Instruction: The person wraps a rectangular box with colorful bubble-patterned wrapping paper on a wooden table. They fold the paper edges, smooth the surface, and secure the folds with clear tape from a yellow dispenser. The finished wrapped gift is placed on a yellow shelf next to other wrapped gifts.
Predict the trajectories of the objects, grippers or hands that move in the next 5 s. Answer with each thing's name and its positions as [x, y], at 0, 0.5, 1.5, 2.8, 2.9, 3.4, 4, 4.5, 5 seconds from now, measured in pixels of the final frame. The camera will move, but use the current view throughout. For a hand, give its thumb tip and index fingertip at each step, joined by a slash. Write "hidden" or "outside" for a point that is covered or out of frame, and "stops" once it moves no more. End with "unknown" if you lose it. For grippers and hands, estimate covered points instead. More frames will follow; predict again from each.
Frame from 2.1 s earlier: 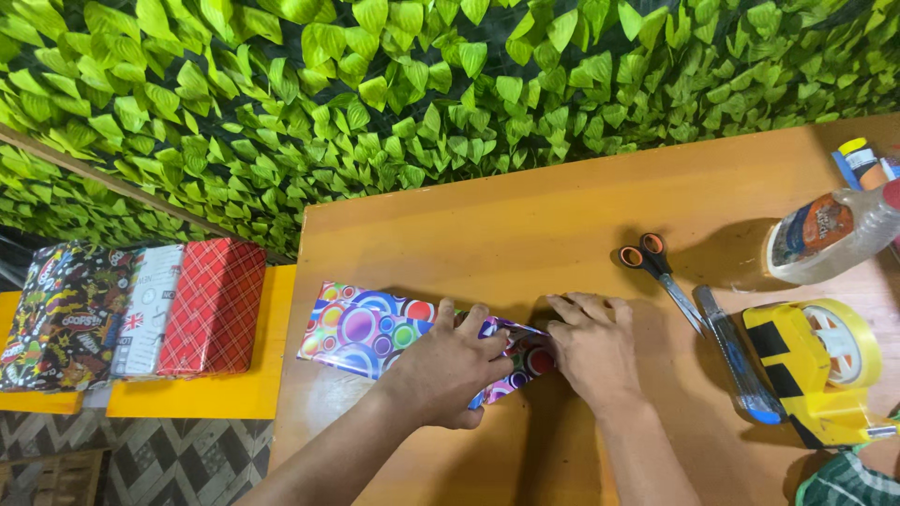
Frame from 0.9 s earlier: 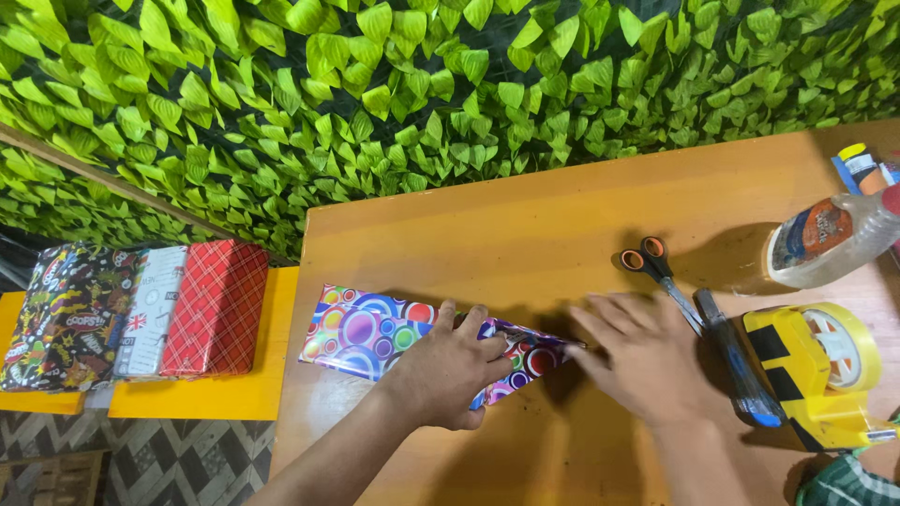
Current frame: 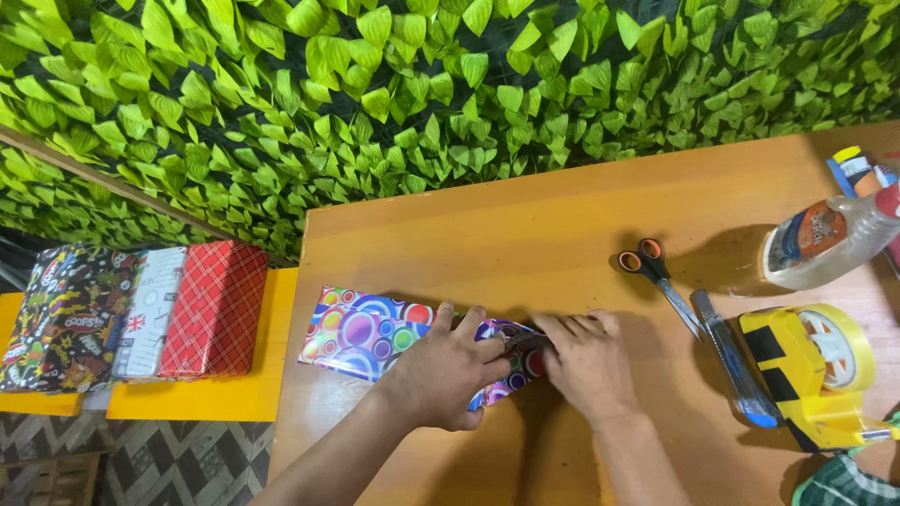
left hand: [475, 407]/[492, 368] [475, 419]/[520, 343] [478, 410]/[500, 340] [479, 414]/[479, 369] [479, 415]/[484, 368] [477, 413]/[473, 390] [483, 414]/[482, 372] [482, 417]/[479, 386] [483, 416]/[474, 374]
right hand: [550, 346]/[540, 317] [522, 357]/[521, 341] [527, 361]/[517, 340] [527, 416]/[507, 374] [530, 410]/[510, 352] [550, 386]/[533, 364] [510, 418]/[508, 381] [501, 418]/[507, 373] [496, 415]/[497, 361]

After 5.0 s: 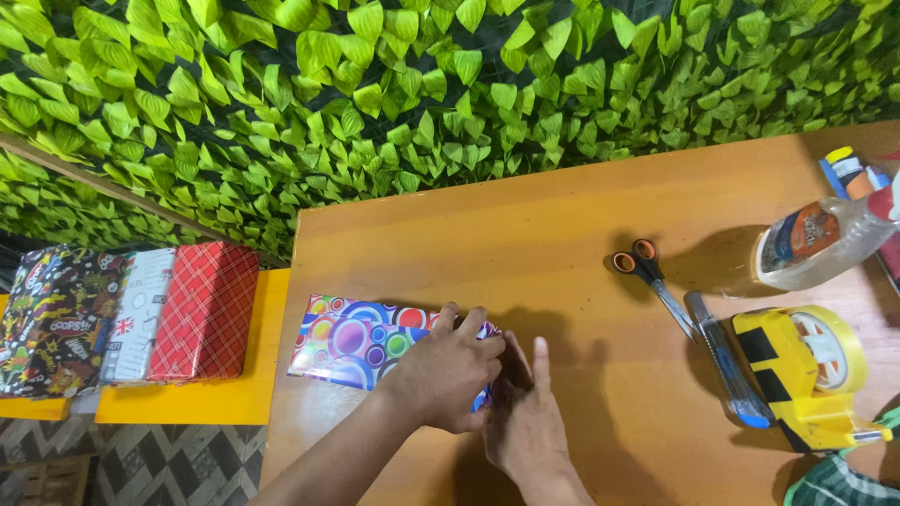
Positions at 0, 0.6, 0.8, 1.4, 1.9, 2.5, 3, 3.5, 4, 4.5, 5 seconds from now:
right hand: [493, 413]/[494, 359] [498, 436]/[495, 371] [515, 408]/[515, 372] [498, 380]/[498, 323] [528, 403]/[519, 340] [551, 395]/[539, 354] [524, 376]/[538, 368] [545, 400]/[527, 372] [545, 401]/[519, 352] [524, 379]/[512, 316] [529, 376]/[534, 362]

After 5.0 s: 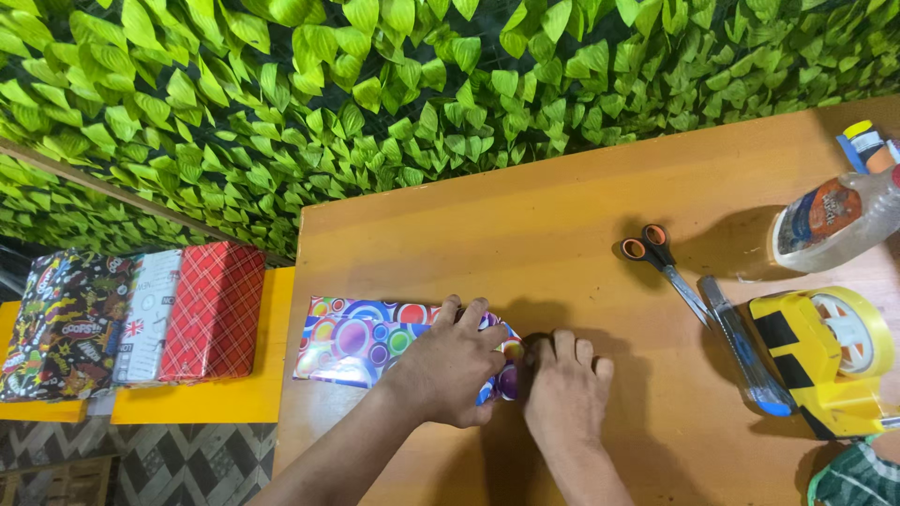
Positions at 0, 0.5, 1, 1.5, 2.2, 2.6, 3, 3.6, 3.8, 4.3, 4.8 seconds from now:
box wrapped in colorful bubble-patterned paper: [401, 343] [402, 343] [433, 322] [449, 359] [466, 367] [462, 372] [447, 397] [413, 415] [411, 417] [412, 453] [437, 436]
left hand: [481, 403]/[478, 368] [479, 403]/[477, 365] [513, 412]/[510, 365] [468, 431]/[404, 312] [421, 435]/[472, 334] [434, 430]/[481, 335] [426, 360]/[437, 315] [412, 328]/[425, 315] [406, 334]/[418, 320] [357, 346]/[383, 358] [367, 373]/[393, 367]
right hand: [534, 367]/[539, 353] [512, 362]/[517, 361] [534, 392]/[534, 333] [485, 428]/[473, 347] [500, 333]/[480, 261] [501, 423]/[506, 341] [500, 420]/[494, 359] [434, 379]/[455, 349] [426, 375]/[440, 328] [396, 402]/[405, 367] [439, 391]/[443, 368]

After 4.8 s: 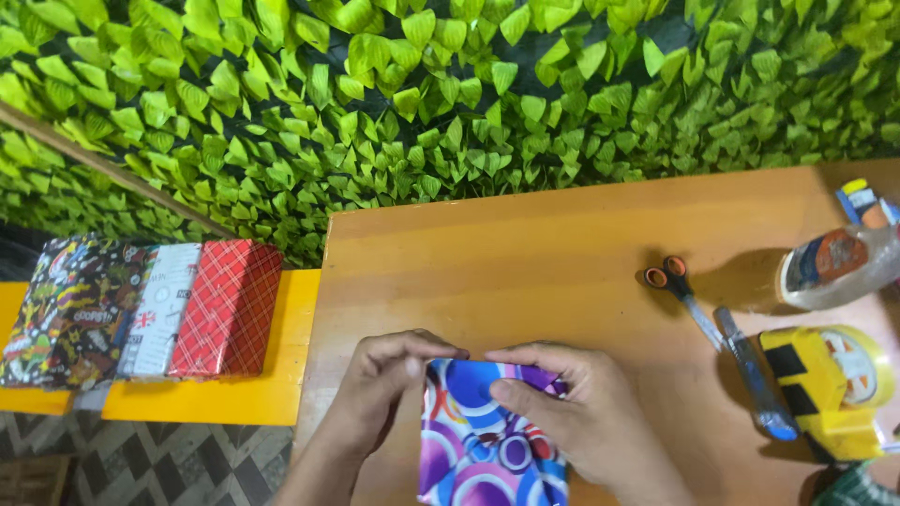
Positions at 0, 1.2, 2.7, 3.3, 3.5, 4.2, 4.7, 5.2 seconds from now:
box wrapped in colorful bubble-patterned paper: [489, 432] [479, 400] [494, 434] [483, 435] [488, 430] [485, 439] [476, 420] [534, 408]
left hand: [423, 366]/[447, 362] [496, 490]/[449, 419] [405, 496]/[436, 468] [429, 490]/[452, 431] [431, 487]/[454, 434] outside/[410, 436] [438, 408]/[443, 349] [548, 504]/[503, 413]
right hand: [493, 388]/[492, 368] [493, 436]/[489, 369] outside/[477, 410] outside/[524, 427] outside/[494, 462] outside/[449, 440] [481, 472]/[487, 424] [559, 490]/[546, 406]

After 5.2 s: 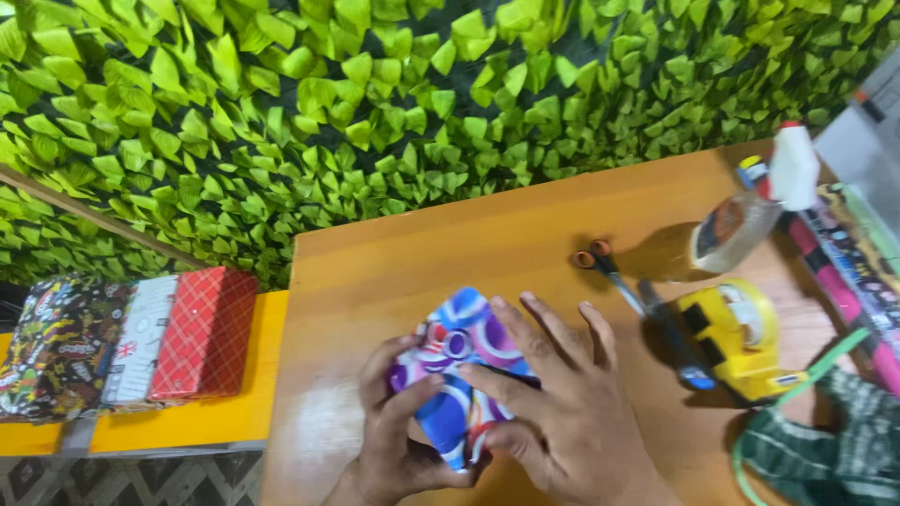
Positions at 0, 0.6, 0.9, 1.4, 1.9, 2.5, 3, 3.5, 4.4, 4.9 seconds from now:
box wrapped in colorful bubble-patterned paper: [463, 371] [629, 348] [645, 343] [624, 338] [611, 332] [637, 359] [605, 347] [588, 352] [581, 376] [572, 353]
left hand: [493, 456]/[435, 379] [661, 405]/[626, 361] [671, 400]/[645, 356] [654, 393]/[625, 350] [649, 396]/[611, 346] [666, 429]/[654, 391] [619, 409]/[651, 412] [623, 415]/[656, 424] [603, 436]/[639, 448] [641, 466]/[621, 436]
right hand: [482, 430]/[466, 365] [752, 346]/[748, 345] [702, 343]/[702, 354] [723, 365]/[719, 375] [712, 397]/[712, 400] [737, 454]/[736, 440] [688, 455]/[691, 433] [672, 441]/[669, 414] [649, 453]/[639, 368] [628, 435]/[640, 383]

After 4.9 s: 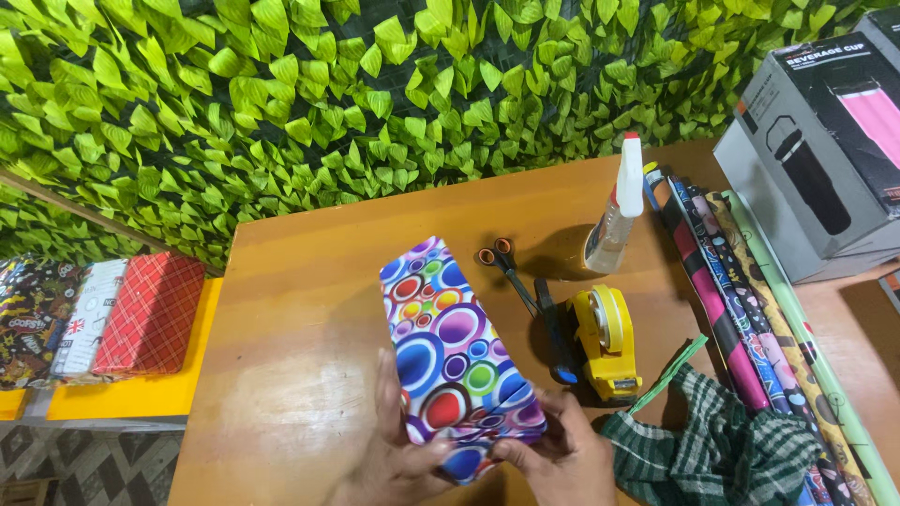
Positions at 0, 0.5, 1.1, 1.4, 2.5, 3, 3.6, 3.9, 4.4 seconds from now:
box wrapped in colorful bubble-patterned paper: [450, 357] [451, 357] [408, 358] [413, 358] [442, 318] [442, 317] [440, 313] [440, 315] [444, 325]
left hand: [485, 466]/[446, 437] [447, 466]/[427, 416] [409, 444]/[379, 400] [400, 450]/[396, 402] [449, 374]/[465, 373] [454, 379]/[468, 373] [446, 368]/[465, 364] [447, 373]/[460, 362] [442, 391]/[438, 390]
right hand: [497, 438]/[524, 390] [461, 457]/[515, 378] [433, 426]/[477, 367] [449, 413]/[490, 357] [615, 362]/[625, 374] [608, 354]/[604, 369] [625, 409]/[614, 411] [618, 412]/[612, 416] [488, 435]/[484, 435]

